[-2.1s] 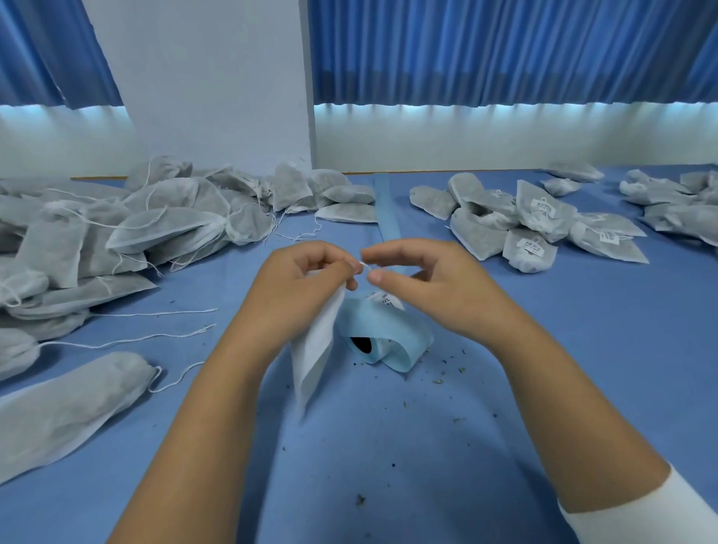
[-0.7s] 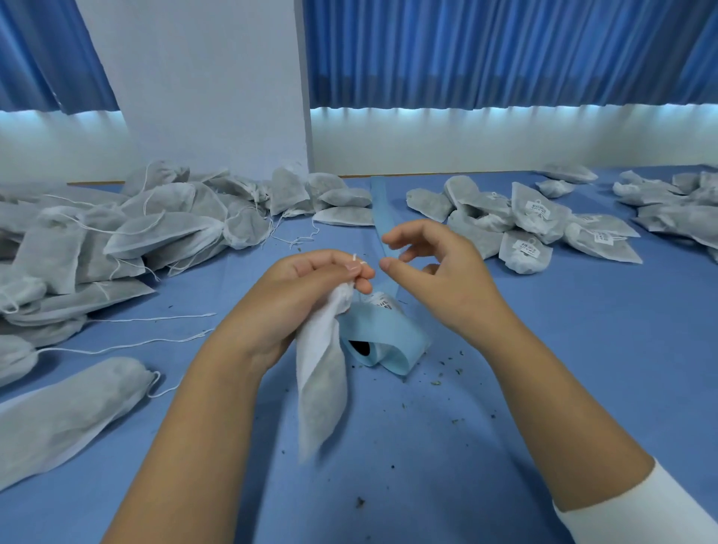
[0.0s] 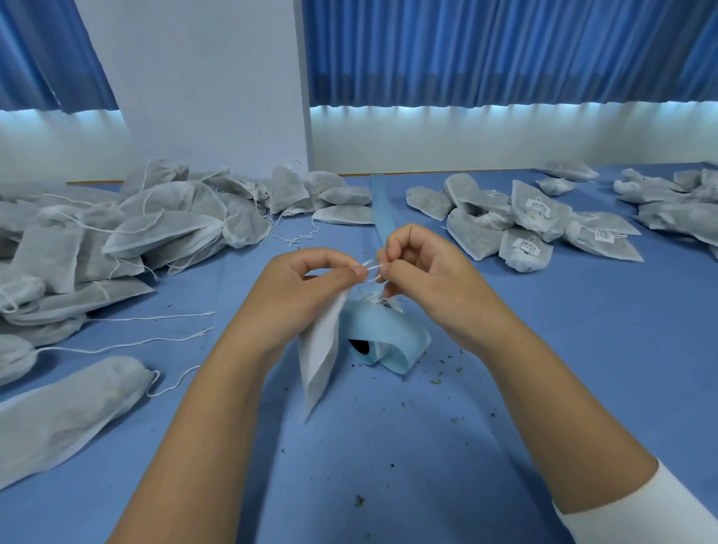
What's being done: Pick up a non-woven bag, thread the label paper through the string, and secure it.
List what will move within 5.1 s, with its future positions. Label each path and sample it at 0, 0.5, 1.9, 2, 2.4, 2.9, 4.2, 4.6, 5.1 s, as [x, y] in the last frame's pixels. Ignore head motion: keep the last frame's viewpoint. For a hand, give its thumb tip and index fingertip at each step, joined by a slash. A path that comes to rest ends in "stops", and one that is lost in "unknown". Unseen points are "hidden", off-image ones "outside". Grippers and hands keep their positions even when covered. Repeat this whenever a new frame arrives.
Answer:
white non-woven drawstring bag: [319, 350] [320, 360] [319, 351] [324, 351] [320, 372] [339, 361] [334, 284] [312, 267] [323, 257]
left hand: [367, 265]/[365, 272] [361, 269]/[357, 286] [356, 251]/[361, 265] [349, 247]/[360, 266] [350, 281]/[374, 289] [375, 266]/[386, 277] [320, 244]/[337, 254] [301, 247]/[306, 251] [290, 233]/[296, 239]
right hand: [381, 269]/[385, 262] [375, 280]/[380, 273] [371, 260]/[363, 258] [374, 257]/[367, 256] [385, 247]/[380, 248] [415, 232]/[410, 238] [355, 281]/[351, 279] [399, 313]/[376, 260] [369, 287]/[372, 293]

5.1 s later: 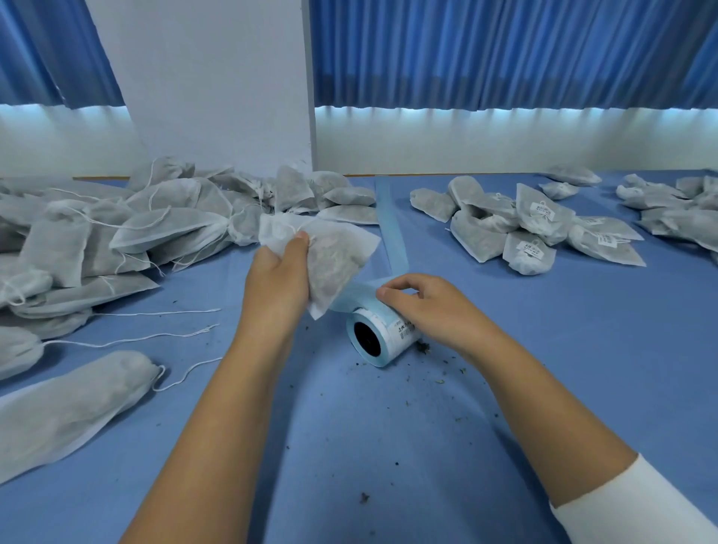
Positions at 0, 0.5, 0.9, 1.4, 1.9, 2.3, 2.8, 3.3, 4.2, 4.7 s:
white non-woven drawstring bag: [330, 256] [351, 278] [354, 279] [359, 279] [357, 280] [357, 281] [356, 281] [354, 283] [377, 263] [387, 279]
white barcode label: hidden [390, 309] [390, 309] [391, 307] [390, 309] [387, 308] [387, 307] [410, 279] [409, 256] [408, 241]
left hand: [298, 231]/[303, 237] [325, 254]/[330, 267] [326, 256]/[329, 266] [327, 251]/[329, 261] [328, 253]/[335, 265] [327, 254]/[333, 267] [326, 254]/[333, 268] [326, 259]/[330, 270] [388, 267]/[365, 249] [392, 271]/[383, 266]
right hand: [375, 286]/[377, 292] [395, 284]/[382, 274] [399, 303]/[390, 293] [403, 301]/[396, 288] [401, 297]/[395, 289] [400, 296]/[392, 283] [401, 295]/[395, 292] [426, 265]/[424, 275] [403, 266]/[443, 207] [429, 242]/[429, 245]

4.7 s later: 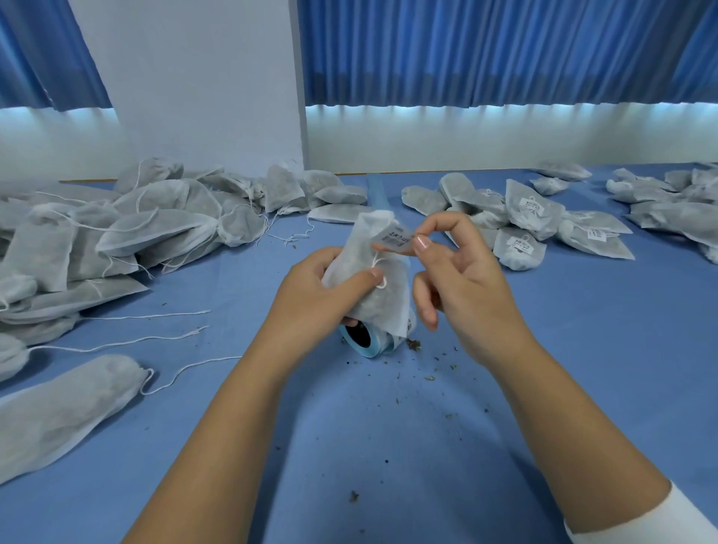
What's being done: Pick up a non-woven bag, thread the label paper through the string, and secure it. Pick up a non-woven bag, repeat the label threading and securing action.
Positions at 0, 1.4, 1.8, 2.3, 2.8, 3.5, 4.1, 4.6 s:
white non-woven drawstring bag: [375, 277] [378, 286] [381, 276] [385, 273] [370, 280] [584, 218] stops
white non-woven drawstring bag: [240, 223] [240, 223] [240, 223] [240, 223] [240, 223] [240, 223] [228, 214] [256, 244]
white barcode label: [394, 239] [380, 274] [381, 262] [387, 264] [372, 260] hidden hidden hidden
left hand: [379, 269]/[370, 264] [371, 251]/[374, 266] [362, 241]/[372, 264] [371, 251]/[377, 265] [348, 237]/[342, 249] [287, 243]/[295, 249] [223, 257]/[229, 258] [249, 251]/[234, 230]
right hand: [414, 240]/[414, 243] [386, 271]/[396, 269] [397, 259]/[391, 263] [385, 273]/[388, 263] [389, 276]/[394, 275] [334, 241]/[315, 237] [228, 257]/[227, 246] [272, 231]/[254, 221]

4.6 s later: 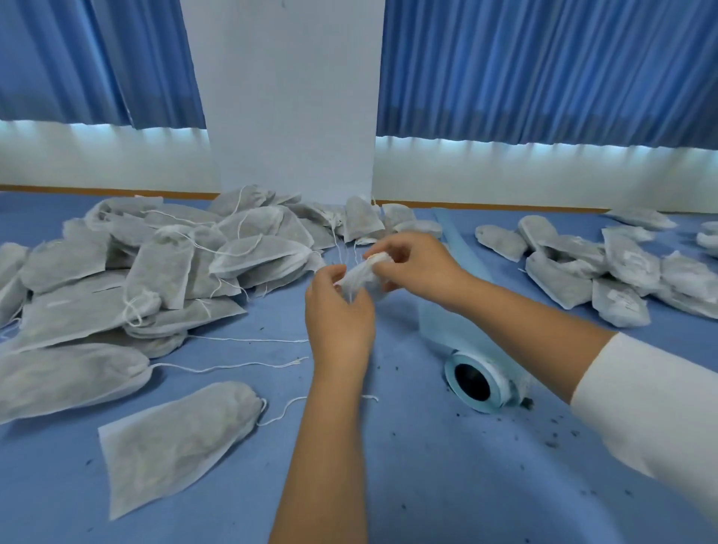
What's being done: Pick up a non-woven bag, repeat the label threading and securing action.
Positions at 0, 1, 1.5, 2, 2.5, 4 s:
white non-woven drawstring bag: [363, 279] [467, 331] [469, 346] [477, 371] [465, 365] [484, 395]
left hand: [361, 287]/[345, 264] [516, 354]/[474, 321] [490, 321]/[489, 334] [487, 321]/[493, 351] [483, 331]/[488, 349] [496, 312]/[513, 335]
right hand: [380, 268]/[364, 256] [544, 286]/[551, 273] [546, 293]/[540, 275] [492, 329]/[480, 323] [506, 320]/[507, 325] [501, 323]/[491, 315]

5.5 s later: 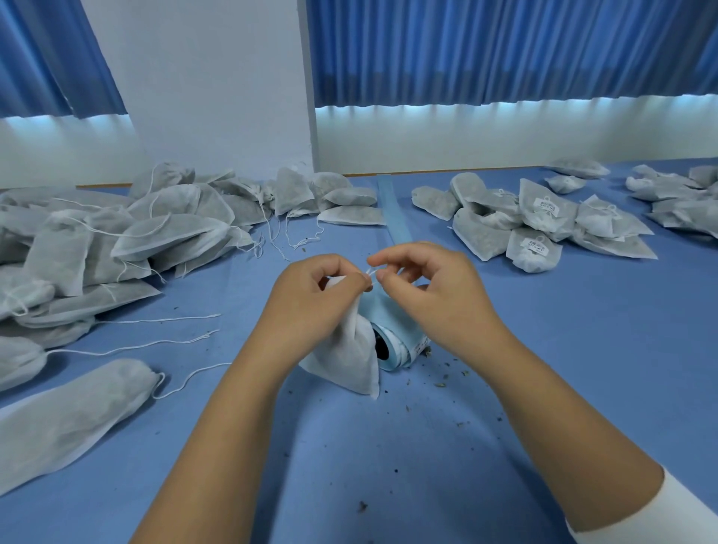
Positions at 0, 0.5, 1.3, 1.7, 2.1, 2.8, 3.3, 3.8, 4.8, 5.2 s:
white non-woven drawstring bag: [347, 348] [349, 347] [346, 339] [354, 347] [353, 352] [358, 370] [353, 354] [346, 316] [344, 281] [351, 277]
roll of labels on blue backing: [398, 340] [398, 340] [398, 340] [398, 340] [398, 340] [398, 340] [398, 340] [398, 340] [398, 340] [384, 336]
left hand: [364, 274]/[371, 289] [371, 275]/[378, 289] [367, 265]/[379, 271] [370, 268]/[391, 294] [367, 284]/[379, 299] [378, 258]/[387, 269] [369, 256]/[383, 267] [337, 259]/[341, 266] [323, 252]/[332, 263] [313, 243]/[326, 266]
right hand: [379, 274]/[367, 265] [379, 282]/[376, 286] [375, 272]/[372, 271] [382, 265]/[379, 264] [380, 265]/[376, 265] [402, 250]/[400, 253] [415, 239]/[411, 243] [401, 240]/[398, 245] [415, 301]/[403, 262] [380, 298]/[378, 291]

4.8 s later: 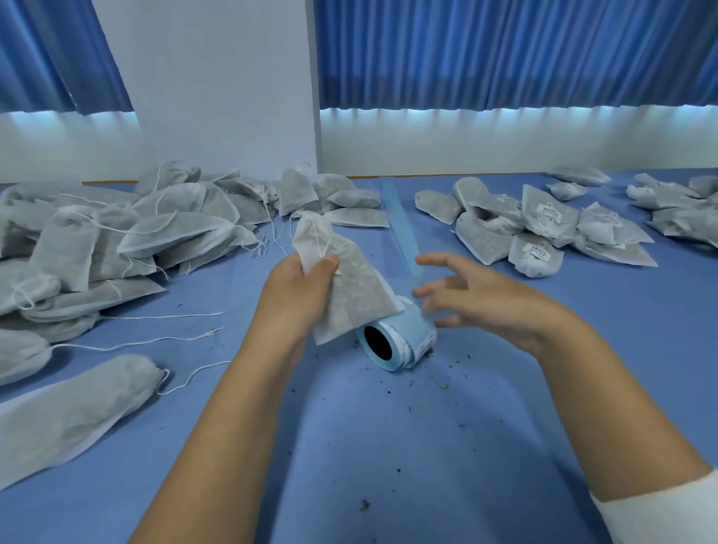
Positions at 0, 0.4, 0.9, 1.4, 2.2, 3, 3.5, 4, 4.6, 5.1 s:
white non-woven drawstring bag: [349, 282] [356, 278] [354, 288] [355, 289] [356, 288] [360, 280] [349, 284] [357, 280] [362, 279] [364, 277]
roll of labels on blue backing: [396, 337] [391, 335] [388, 333] [387, 335] [388, 334] [386, 335] [385, 332] [384, 335] [380, 334] [385, 331]
white barcode label: hidden hidden [392, 316] [392, 316] [392, 316] [392, 316] [394, 322] [393, 327] [389, 321] [430, 283]
left hand: [329, 252]/[338, 264] [319, 243]/[331, 266] [322, 259]/[334, 273] [322, 259]/[323, 268] [322, 258]/[335, 275] [325, 250]/[343, 265] [326, 265]/[340, 272] [327, 250]/[341, 259] [333, 253]/[350, 264] [332, 250]/[349, 264]
right hand: [420, 303]/[408, 264] [385, 299]/[382, 292] [396, 311]/[392, 299] [402, 304]/[386, 295] [404, 302]/[393, 293] [401, 307]/[392, 304] [398, 307]/[386, 297] [396, 312]/[390, 305] [397, 306]/[398, 305] [439, 276]/[440, 281]

